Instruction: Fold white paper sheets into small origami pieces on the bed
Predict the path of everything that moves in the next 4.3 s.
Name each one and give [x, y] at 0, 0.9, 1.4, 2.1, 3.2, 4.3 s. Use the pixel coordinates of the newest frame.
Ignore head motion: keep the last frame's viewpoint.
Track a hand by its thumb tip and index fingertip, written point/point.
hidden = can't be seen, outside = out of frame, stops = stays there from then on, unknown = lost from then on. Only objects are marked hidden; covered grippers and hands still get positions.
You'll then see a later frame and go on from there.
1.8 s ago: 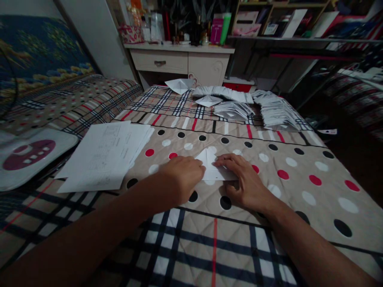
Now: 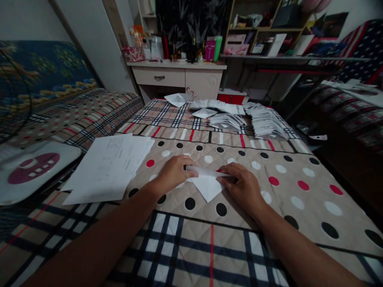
left hand: [196, 173]/[197, 169] [190, 173]/[193, 177] [191, 171]/[194, 173] [186, 175]/[193, 179] [198, 185]/[194, 173] [208, 177]/[207, 178]
right hand: [221, 177]/[219, 175] [230, 184]/[217, 183] [223, 175]/[217, 175] [230, 184]/[217, 183] [216, 183]/[218, 178] [214, 180]/[217, 181]

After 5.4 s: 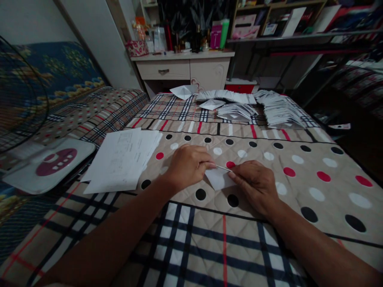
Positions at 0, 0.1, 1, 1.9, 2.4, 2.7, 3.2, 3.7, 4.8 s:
folded white origami paper: [218, 177] [218, 174] [201, 169] [204, 169] [215, 159] [217, 169] [220, 175] [219, 177] [230, 173]
left hand: [213, 163]/[213, 167] [206, 157]/[207, 162] [195, 140]/[191, 149] [202, 143]/[197, 147] [221, 164]/[216, 159] [218, 157]/[215, 166] [221, 159]/[218, 172] [220, 160]/[218, 172] [224, 170]/[225, 170]
right hand: [230, 174]/[232, 182] [231, 172]/[232, 181] [216, 180]/[230, 195] [218, 180]/[229, 197] [224, 172]/[224, 183] [229, 170]/[230, 191] [228, 169]/[230, 193] [227, 170]/[229, 190] [233, 167]/[238, 167]

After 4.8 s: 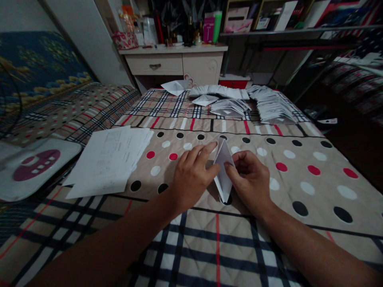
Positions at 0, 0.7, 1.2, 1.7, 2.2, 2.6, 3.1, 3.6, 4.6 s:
folded white origami paper: [223, 170] [214, 164] [214, 168] [216, 171] [218, 177] [218, 180] [214, 178] [221, 173] [205, 180]
left hand: [217, 168]/[218, 167] [216, 173]/[210, 175] [214, 161]/[211, 169] [216, 173]/[214, 161] [213, 167]/[217, 163] [215, 168]/[218, 169] [216, 168]/[217, 159] [215, 161]/[212, 162] [199, 170]/[201, 163]
right hand: [226, 164]/[231, 164] [234, 157]/[226, 155] [217, 168]/[222, 153] [221, 162]/[219, 168] [219, 162]/[225, 177] [218, 164]/[224, 177] [218, 164]/[216, 172] [247, 163]/[225, 158] [217, 178]/[216, 175]

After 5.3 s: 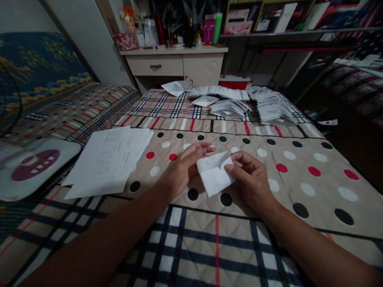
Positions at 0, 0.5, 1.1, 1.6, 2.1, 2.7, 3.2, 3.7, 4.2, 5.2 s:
folded white origami paper: [215, 173] [218, 176] [215, 181] [216, 180] [220, 169] [217, 179] [224, 180] [216, 194] [217, 164] [214, 162]
left hand: [204, 148]/[209, 145] [213, 168]/[215, 160] [214, 166]/[217, 167] [222, 170]/[220, 166] [220, 171]/[222, 172] [221, 169]/[215, 169] [216, 166]/[212, 170] [220, 174]/[206, 183] [223, 170]/[213, 167] [209, 160]/[206, 149]
right hand: [225, 165]/[229, 164] [224, 162]/[227, 166] [217, 166]/[227, 173] [221, 167]/[223, 170] [225, 160]/[223, 155] [218, 170]/[219, 167] [232, 161]/[230, 168] [218, 170]/[221, 183] [227, 160]/[225, 165] [222, 159]/[222, 151]

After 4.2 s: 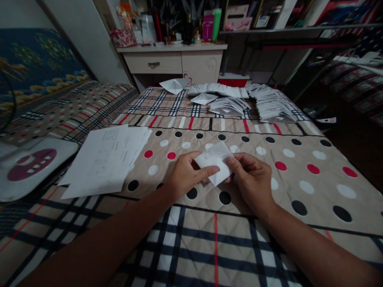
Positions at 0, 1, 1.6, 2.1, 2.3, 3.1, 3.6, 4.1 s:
folded white origami paper: [215, 163] [213, 160] [213, 172] [207, 167] [207, 169] [205, 169] [206, 169] [205, 172]
left hand: [221, 169]/[212, 165] [208, 158]/[204, 147] [210, 171]/[210, 153] [206, 163]/[203, 158] [206, 165]/[203, 161] [195, 165]/[201, 173] [199, 172]/[199, 175] [204, 181]/[206, 168]
right hand: [226, 158]/[224, 163] [221, 157]/[221, 149] [217, 159]/[213, 157] [206, 164]/[207, 157] [208, 164]/[209, 161] [219, 171]/[209, 176] [220, 171]/[210, 177] [217, 171]/[208, 168]

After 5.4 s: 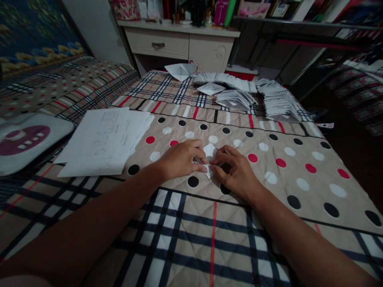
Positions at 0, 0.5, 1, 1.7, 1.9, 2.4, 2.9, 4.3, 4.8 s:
folded white origami paper: [209, 160] [209, 159] [215, 149] [214, 157] [214, 157] [216, 153] [212, 148] [210, 157] [210, 157]
left hand: [205, 169]/[207, 164] [206, 170]/[204, 156] [211, 147]/[209, 146] [212, 158]/[211, 159] [212, 158]/[211, 158] [208, 152]/[213, 153] [201, 145]/[206, 128] [200, 162]/[205, 163] [203, 162]/[210, 159]
right hand: [215, 166]/[212, 167] [213, 164]/[221, 162] [222, 152]/[229, 157] [214, 158]/[214, 164] [215, 158]/[214, 163] [219, 157]/[224, 140] [220, 152]/[224, 157] [222, 161]/[216, 162] [216, 164]/[209, 161]

